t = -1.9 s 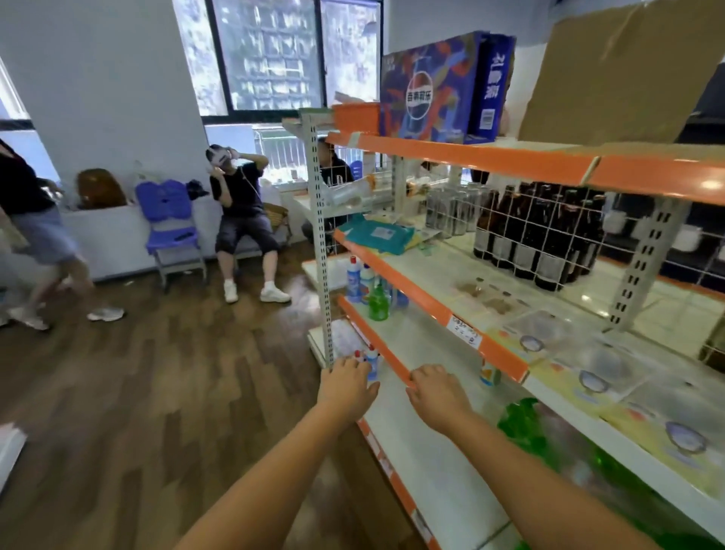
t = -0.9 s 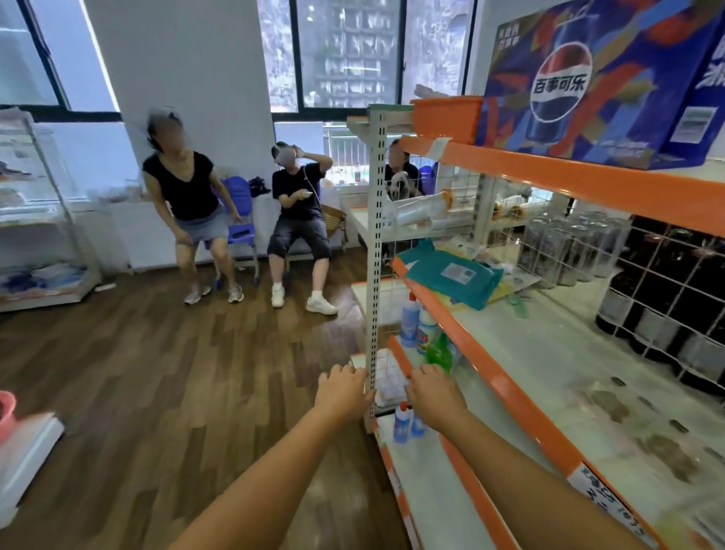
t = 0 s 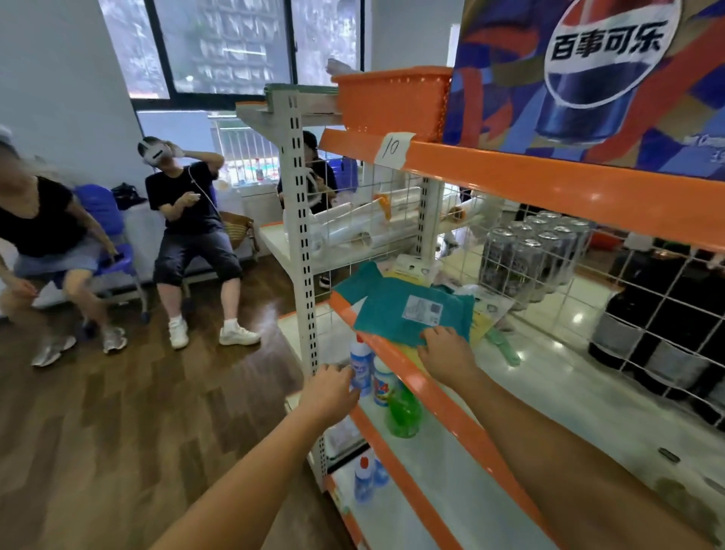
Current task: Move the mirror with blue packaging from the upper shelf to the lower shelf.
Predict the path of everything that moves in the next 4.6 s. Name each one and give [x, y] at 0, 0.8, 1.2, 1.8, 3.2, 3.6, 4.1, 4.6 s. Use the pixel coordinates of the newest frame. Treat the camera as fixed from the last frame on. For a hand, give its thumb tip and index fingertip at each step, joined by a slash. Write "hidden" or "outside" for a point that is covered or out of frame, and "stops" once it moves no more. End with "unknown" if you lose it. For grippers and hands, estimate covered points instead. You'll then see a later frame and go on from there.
teal-blue packaged mirror with cartoon girl: [413, 313] [411, 323] [410, 327] [422, 329] [473, 407] [458, 490] [465, 487] [434, 522]
left hand: [359, 383]/[354, 369] [356, 357]/[351, 349] [357, 365]/[353, 355] [360, 370]/[359, 362] [384, 382]/[387, 378] [371, 462]/[374, 451] [376, 450]/[391, 442] [364, 453]/[375, 465]
right hand: [419, 340]/[422, 333] [422, 299]/[433, 289] [422, 302]/[434, 292] [442, 307]/[449, 312] [522, 437]/[510, 427] [507, 536]/[500, 520] [511, 549]/[505, 531] outside

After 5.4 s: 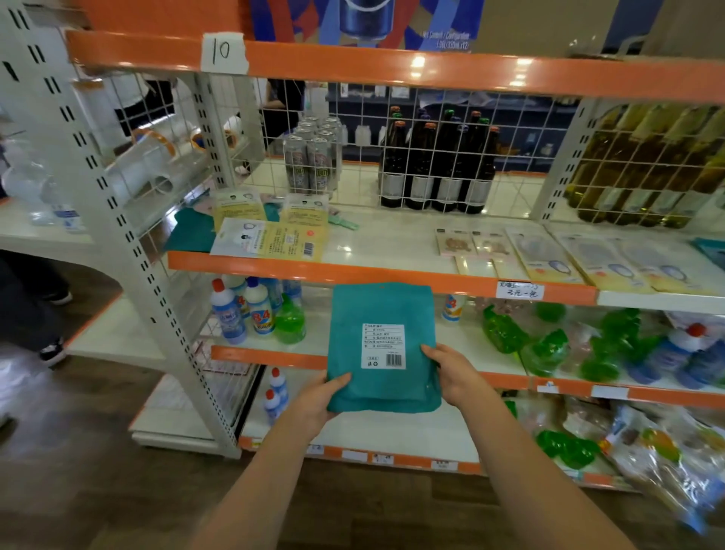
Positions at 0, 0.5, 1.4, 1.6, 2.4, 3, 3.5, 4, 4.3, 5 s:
teal-blue packaged mirror with cartoon girl: [383, 347] [370, 360] [404, 378] [421, 391] [549, 450] outside outside outside outside outside
left hand: [351, 377]/[353, 368] [342, 376]/[341, 369] [375, 392]/[370, 376] [369, 377]/[369, 369] [477, 397]/[474, 399] [638, 436]/[624, 434] outside outside outside outside
right hand: [419, 348]/[411, 346] [374, 346]/[375, 352] [424, 383]/[423, 378] [443, 396]/[443, 394] [589, 474]/[580, 473] outside outside outside outside outside

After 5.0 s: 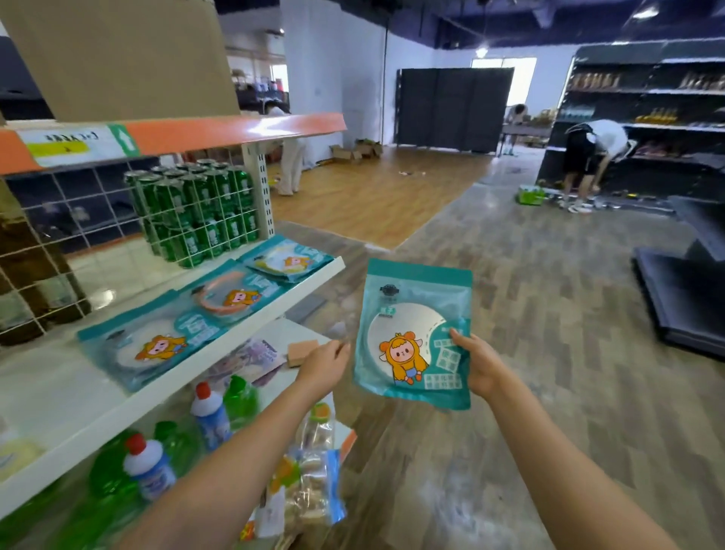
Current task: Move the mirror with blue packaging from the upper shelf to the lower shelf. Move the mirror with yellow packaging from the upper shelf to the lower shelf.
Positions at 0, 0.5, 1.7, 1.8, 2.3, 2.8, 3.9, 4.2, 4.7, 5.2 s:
teal-blue packaged mirror with cartoon girl: [413, 332] [382, 300] [250, 276] [232, 287] [213, 306] [224, 307] [225, 298] [225, 298] hidden hidden
left hand: [345, 344]/[346, 352] [329, 296]/[332, 308] [234, 269]/[237, 275] [223, 281]/[225, 288] [208, 296]/[205, 307] [213, 299]/[203, 307] [115, 381]/[83, 395] [4, 484]/outside outside unknown
right hand: [444, 336]/[442, 341] [405, 290]/[404, 295] [305, 236]/[302, 239] [295, 240]/[293, 243] [285, 256]/[284, 264] [286, 258]/[285, 264] [162, 324]/[155, 330] [63, 393]/[46, 402] outside unknown

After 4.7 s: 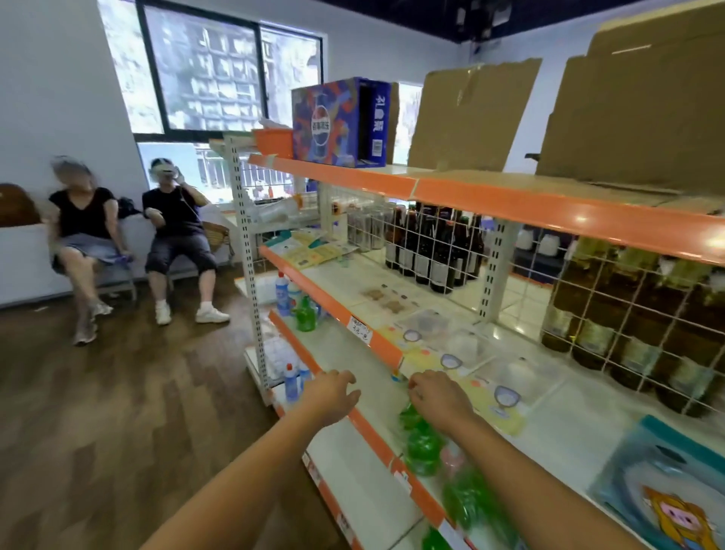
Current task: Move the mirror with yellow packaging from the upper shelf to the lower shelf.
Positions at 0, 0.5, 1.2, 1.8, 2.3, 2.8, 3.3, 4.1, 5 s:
yellow and white packaged hand mirror: [310, 256] [310, 256] [310, 256] [310, 256] [310, 256] [304, 263] [307, 264] [322, 243] [309, 301]
left hand: [356, 387]/[349, 377] [295, 349]/[291, 346] [240, 307]/[236, 306] [234, 281]/[233, 279] [258, 256]/[259, 254] [270, 263]/[271, 262] [265, 261]/[269, 261] [279, 252]/[285, 254] [277, 290]/[287, 291]
right hand: [408, 382]/[405, 378] [327, 337]/[326, 337] [266, 296]/[265, 299] [263, 268]/[262, 272] [291, 244]/[293, 246] [299, 253]/[310, 249] [300, 253]/[309, 254] [307, 239]/[316, 239] [294, 295]/[300, 296]

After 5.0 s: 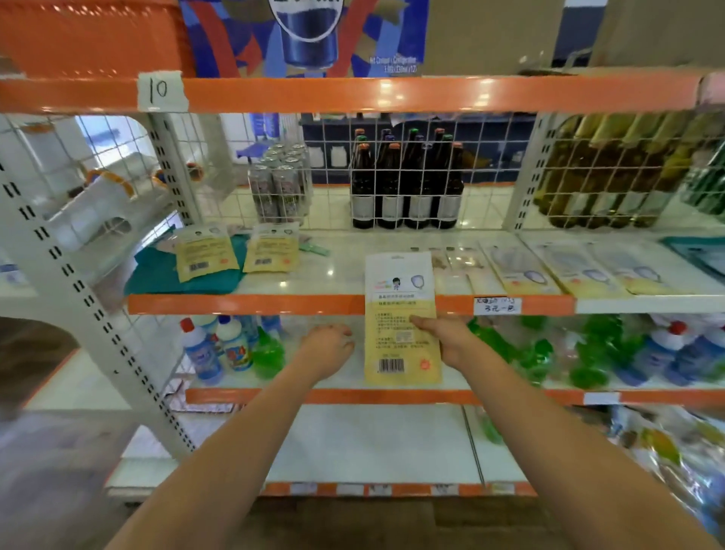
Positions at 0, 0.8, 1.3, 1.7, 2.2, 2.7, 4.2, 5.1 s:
yellow and white packaged hand mirror: [401, 319] [393, 338] [383, 358] [366, 358] [385, 353] [426, 395] outside outside
left hand: [352, 338]/[351, 331] [349, 359]/[364, 370] [370, 389]/[375, 386] [347, 382]/[353, 387] [370, 404]/[368, 379] [371, 382]/[373, 373] [657, 482]/[642, 478] [684, 368]/[675, 372]
right hand: [409, 324]/[406, 319] [399, 347]/[398, 337] [390, 361]/[388, 355] [384, 352]/[398, 348] [383, 365]/[384, 359] [433, 387]/[437, 381] outside outside

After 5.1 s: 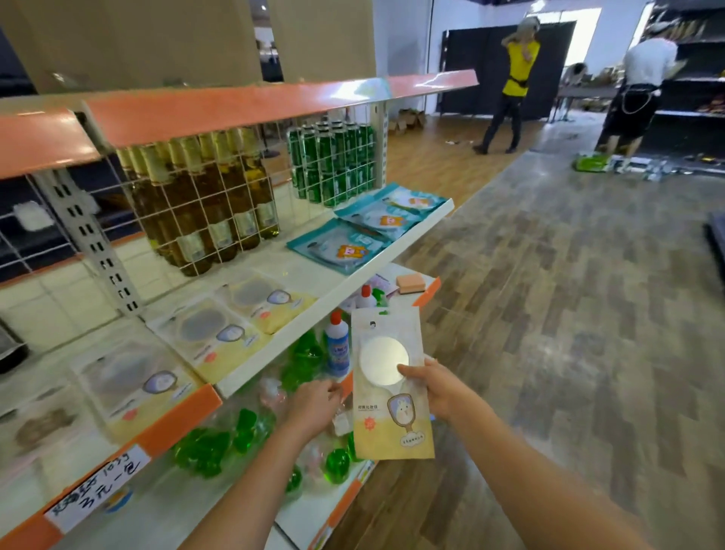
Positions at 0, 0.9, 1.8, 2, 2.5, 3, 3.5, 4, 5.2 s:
yellow and white packaged hand mirror: [391, 382] [328, 307] [202, 343] [154, 349] [127, 372] [139, 379] [139, 379] [139, 379] hidden
left hand: [340, 386]/[340, 387] [303, 314]/[319, 320] [183, 348]/[179, 351] [132, 361]/[126, 368] [87, 377]/[81, 386] [117, 389]/[77, 407] [140, 380]/[108, 385] [107, 455]/[73, 459] unknown
right hand: [396, 373]/[394, 363] [331, 300]/[325, 295] [279, 296]/[271, 300] [281, 296]/[270, 298] [274, 289]/[265, 291] [262, 310]/[265, 303] [262, 305]/[252, 305] [183, 371]/[158, 369] outside

